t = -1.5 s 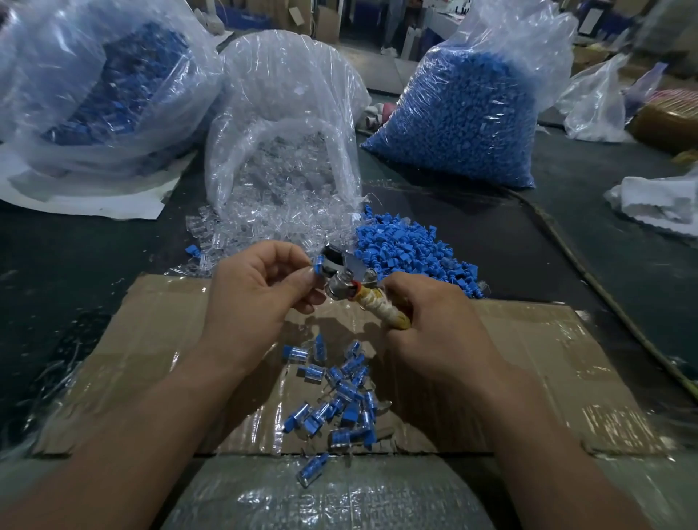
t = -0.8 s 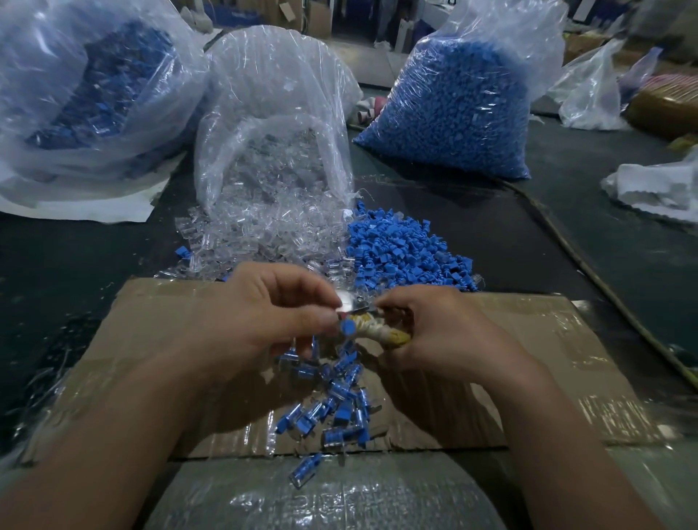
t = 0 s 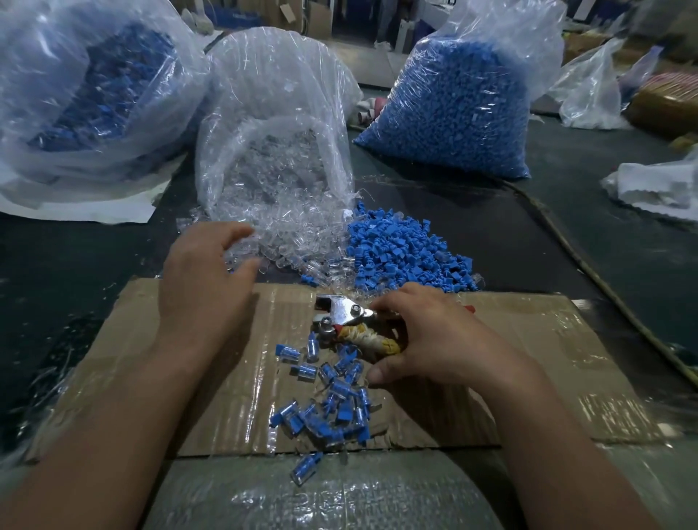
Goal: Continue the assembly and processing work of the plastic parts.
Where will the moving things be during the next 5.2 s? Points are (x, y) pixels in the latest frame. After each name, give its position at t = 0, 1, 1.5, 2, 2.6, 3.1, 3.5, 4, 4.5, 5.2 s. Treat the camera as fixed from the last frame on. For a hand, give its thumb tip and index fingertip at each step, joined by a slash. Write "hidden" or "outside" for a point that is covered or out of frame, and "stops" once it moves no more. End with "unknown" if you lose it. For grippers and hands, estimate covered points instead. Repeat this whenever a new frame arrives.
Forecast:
clear plastic shell: hidden (251, 252) (305, 272) (319, 280) (319, 279) (323, 282) (333, 290) (332, 289) (329, 297) (331, 299)
small blue plastic insert: hidden hidden hidden hidden (420, 271) (361, 279) (343, 291) (339, 289) (336, 297) (339, 299)
left hand: (254, 255)/(250, 225) (250, 252)/(251, 229) (302, 277)/(304, 276) (311, 289)/(318, 275) (312, 294)/(319, 277) (324, 296)/(323, 279) (341, 303)/(338, 284) (342, 300)/(343, 292) (329, 307)/(333, 299) (330, 313)/(337, 298)
right hand: (355, 375)/(357, 296) (366, 358)/(362, 293) (430, 255)/(433, 259) (402, 275)/(404, 259) (418, 264)/(409, 258) (364, 282)/(370, 273) (346, 290)/(345, 286) (333, 287)/(337, 279) (326, 311)/(322, 274) (337, 305)/(332, 279)

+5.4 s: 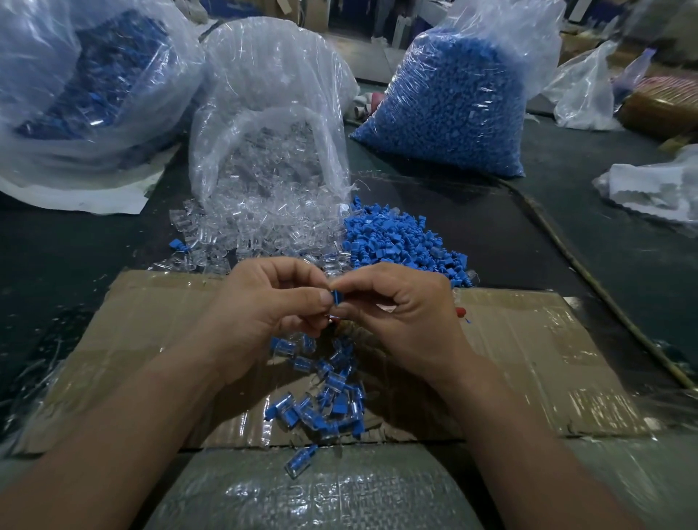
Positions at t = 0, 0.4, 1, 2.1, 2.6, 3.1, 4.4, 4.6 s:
pliers with yellow-wrapped and red handles: (340, 322) (340, 322) (367, 316) (360, 284) (359, 285) (366, 303) (370, 326) (370, 326)
clear plastic shell: (329, 296) (316, 277) (310, 271) (305, 264) (303, 263) (311, 265) hidden hidden
small blue plastic insert: (336, 297) (321, 276) (315, 271) (309, 262) (307, 262) (319, 262) hidden hidden
left hand: (330, 309)/(334, 295) (314, 288)/(317, 281) (307, 286)/(315, 276) (303, 268)/(308, 264) (302, 270)/(307, 265) (305, 273)/(311, 267) (255, 263)/(251, 245) (265, 262)/(254, 243)
right hand: (332, 302)/(328, 274) (374, 301)/(383, 269) (373, 334)/(378, 312) (374, 315)/(368, 294) (366, 317)/(361, 298) (369, 331)/(368, 303) (355, 347)/(363, 288) (359, 342)/(366, 288)

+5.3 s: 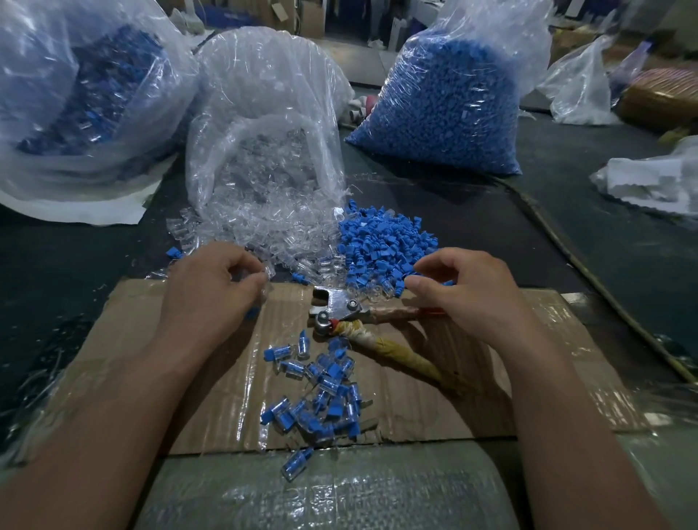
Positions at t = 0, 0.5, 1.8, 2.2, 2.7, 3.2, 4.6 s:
clear plastic shell: (263, 274) (299, 277) (314, 279) (322, 287) (317, 290) (324, 299) (314, 288)
small blue plastic insert: hidden (425, 273) (332, 275) (329, 284) (324, 289) (329, 299) (320, 287)
left hand: (261, 271)/(264, 270) (293, 277)/(303, 266) (316, 284)/(312, 276) (325, 294)/(324, 281) (317, 296)/(323, 290) (324, 310)/(328, 298) (315, 296)/(321, 287)
right hand: (399, 275)/(409, 267) (418, 266)/(417, 266) (336, 275)/(342, 286) (334, 283)/(346, 296) (324, 297)/(322, 267) (326, 305)/(322, 280) (353, 294)/(355, 274)

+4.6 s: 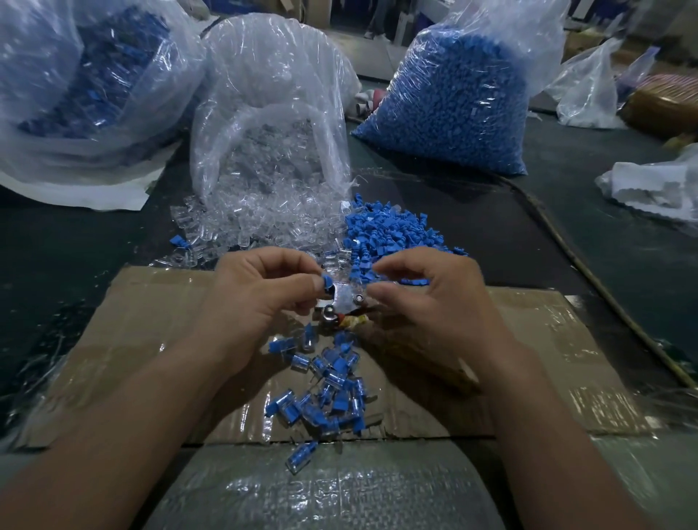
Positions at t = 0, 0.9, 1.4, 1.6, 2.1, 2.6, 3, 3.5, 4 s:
pliers with yellow-wrapped and red handles: (364, 323) (367, 297) (358, 279) (358, 279) (359, 284) (356, 286) (355, 285) (364, 304) (367, 318)
clear plastic shell: (323, 282) (303, 265) (300, 260) (299, 259) (301, 262) (299, 265) (297, 263) (303, 263) (347, 349)
small blue plastic insert: (328, 282) (308, 264) (306, 258) (304, 258) (306, 262) (303, 265) (301, 263) (310, 263) (352, 344)
left hand: (323, 291)/(329, 281) (302, 271)/(304, 266) (299, 266)/(304, 261) (299, 261)/(303, 257) (303, 266)/(307, 259) (298, 269)/(303, 264) (297, 265)/(300, 260) (298, 273)/(310, 266) (338, 357)/(348, 344)
right hand: (360, 290)/(362, 269) (393, 311)/(389, 300) (370, 309)/(372, 286) (369, 310)/(371, 286) (366, 314)/(365, 291) (359, 315)/(362, 296) (363, 314)/(361, 297) (378, 334)/(362, 299) (362, 361)/(362, 295)

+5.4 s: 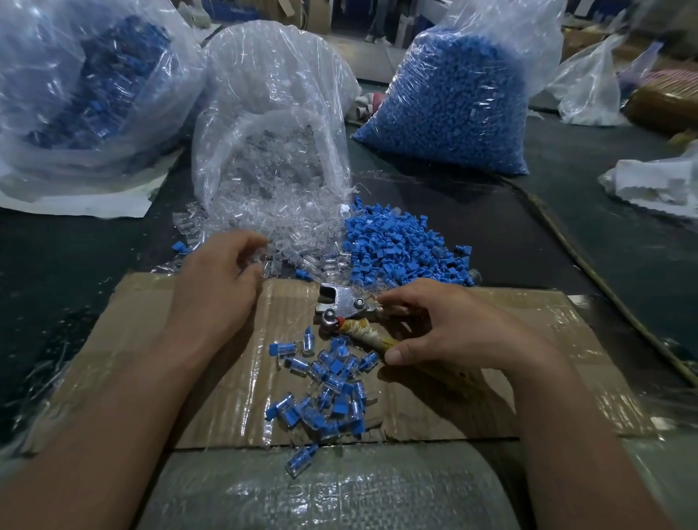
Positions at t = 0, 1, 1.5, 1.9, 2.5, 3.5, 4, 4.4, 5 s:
pliers with yellow-wrapped and red handles: (369, 327) (369, 327) (369, 327) (369, 327) (369, 327) (369, 327) (369, 327) (369, 327) (365, 307)
clear plastic shell: (260, 258) (301, 276) (314, 274) (314, 277) (326, 289) (329, 296) (328, 298) (312, 279) (307, 275)
small blue plastic insert: hidden hidden (398, 275) (373, 267) (333, 286) (337, 296) (335, 297) (319, 277) (313, 274)
left hand: (256, 259)/(263, 230) (320, 288)/(298, 284) (313, 284)/(318, 279) (309, 287)/(311, 277) (331, 297)/(333, 285) (328, 306)/(337, 293) (329, 305)/(329, 295) (312, 287)/(320, 278) (305, 285)/(307, 275)
right hand: (375, 352)/(367, 285) (405, 266)/(407, 267) (395, 266)/(390, 264) (375, 266)/(379, 269) (324, 293)/(333, 296) (334, 307)/(331, 267) (330, 310)/(327, 274) (388, 335)/(390, 299) (384, 329)/(383, 320)

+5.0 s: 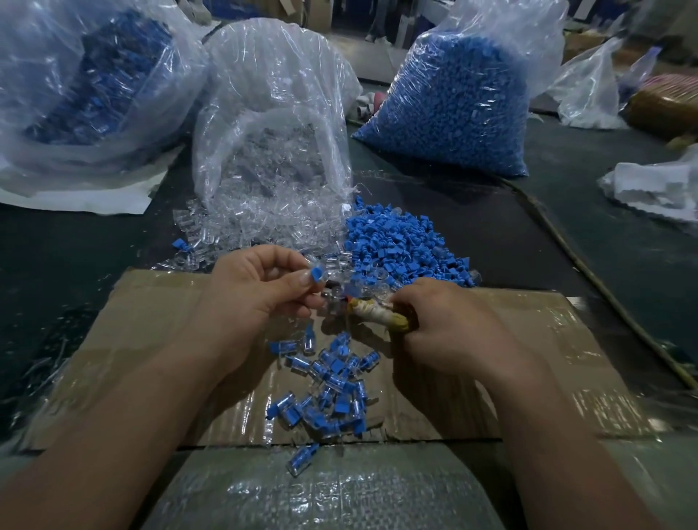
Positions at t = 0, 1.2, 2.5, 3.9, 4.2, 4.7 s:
pliers with yellow-wrapped and red handles: (369, 307) (362, 286) (366, 318) (369, 324) stops
clear plastic shell: (311, 274) (305, 266) (341, 343) hidden hidden hidden
small blue plastic insert: (317, 273) (309, 264) (346, 342) hidden hidden hidden
left hand: (309, 285)/(311, 274) (303, 269)/(308, 262) (342, 355)/(350, 335) (257, 267)/(256, 258) (267, 268)/(269, 252) (266, 264)/(271, 260)
right hand: (387, 329)/(386, 319) (370, 315)/(367, 295) (362, 353)/(359, 298) (369, 356)/(359, 284) (370, 358)/(360, 285) (362, 327)/(362, 283)

